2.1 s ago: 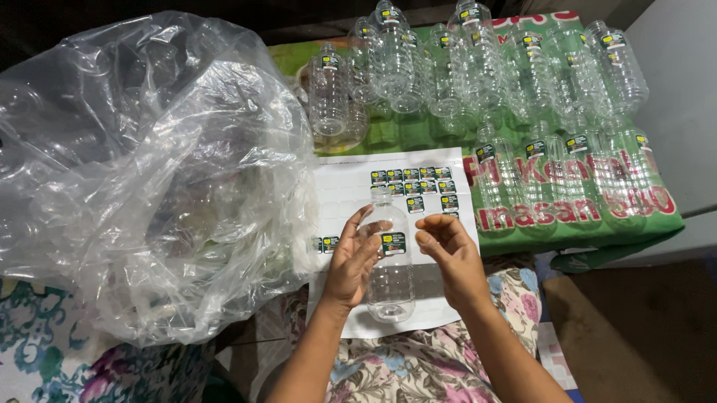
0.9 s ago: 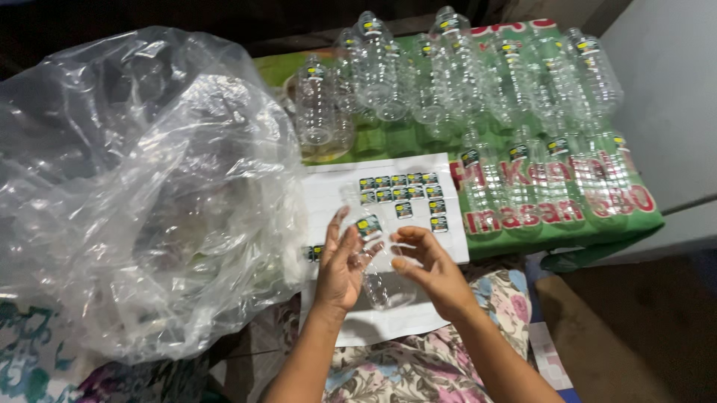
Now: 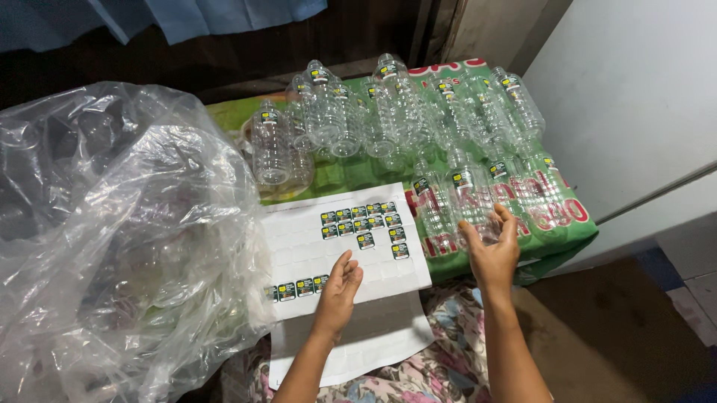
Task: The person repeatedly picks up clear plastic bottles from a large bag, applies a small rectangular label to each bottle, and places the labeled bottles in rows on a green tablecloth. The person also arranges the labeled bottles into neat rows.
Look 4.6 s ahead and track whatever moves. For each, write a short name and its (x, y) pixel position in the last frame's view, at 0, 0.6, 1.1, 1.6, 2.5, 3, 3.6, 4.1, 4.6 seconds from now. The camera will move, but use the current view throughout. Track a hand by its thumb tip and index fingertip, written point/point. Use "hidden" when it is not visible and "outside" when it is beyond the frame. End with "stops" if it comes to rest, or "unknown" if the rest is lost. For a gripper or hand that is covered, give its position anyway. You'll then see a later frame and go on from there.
clear plastic bottle: hidden hidden hidden hidden hidden (179, 276) (308, 245) (299, 246) (301, 253)
left hand: (358, 269)/(351, 251) (356, 268)/(349, 252) (348, 265)/(340, 248) (332, 274)/(326, 257) (126, 277)/(98, 256) (186, 293)/(130, 246) (309, 244)/(273, 230) (303, 246)/(278, 227) (372, 272)/(366, 248)
right hand: (462, 224)/(496, 205) (466, 208)/(499, 197) (407, 236)/(414, 227) (339, 279)/(340, 262) (180, 263)/(167, 234) (189, 269)/(184, 242) (328, 243)/(328, 225) (355, 263)/(354, 255) (381, 239)/(382, 229)

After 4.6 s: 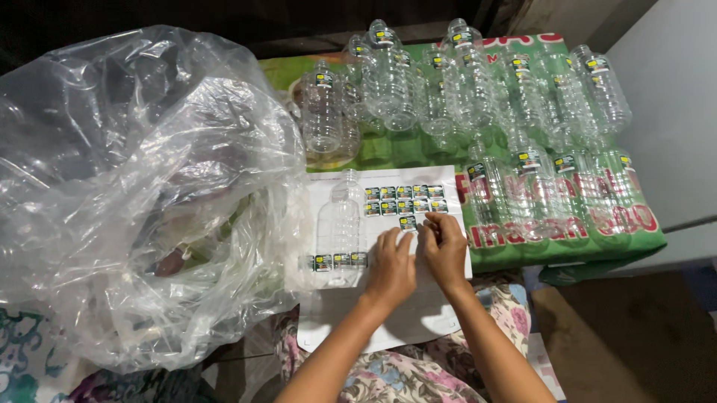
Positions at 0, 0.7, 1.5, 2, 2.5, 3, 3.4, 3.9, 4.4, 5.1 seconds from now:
clear plastic bottle: (338, 227) (338, 227) (338, 227) (338, 227) (338, 227) (342, 228) (360, 256) (385, 281) (381, 284) (380, 286)
small black and yellow label: (404, 206) (404, 206) hidden hidden hidden (414, 231) (434, 203) (419, 205) (416, 245) (397, 275)
left hand: (412, 258)/(409, 234) (404, 224)/(407, 207) (407, 212)/(412, 197) (404, 221)/(409, 205) (411, 243)/(409, 231) (379, 232)/(350, 192) (367, 253)/(345, 220) (378, 288)/(375, 248) (370, 267)/(369, 240) (368, 272)/(365, 240)
right hand: (425, 226)/(428, 216) (424, 230)/(425, 217) (424, 231)/(424, 221) (427, 226)/(426, 216) (418, 246)/(419, 234) (425, 237)/(425, 237) (417, 245)/(437, 212) (394, 267)/(421, 213) (430, 251)/(428, 247) (408, 278)/(406, 273)

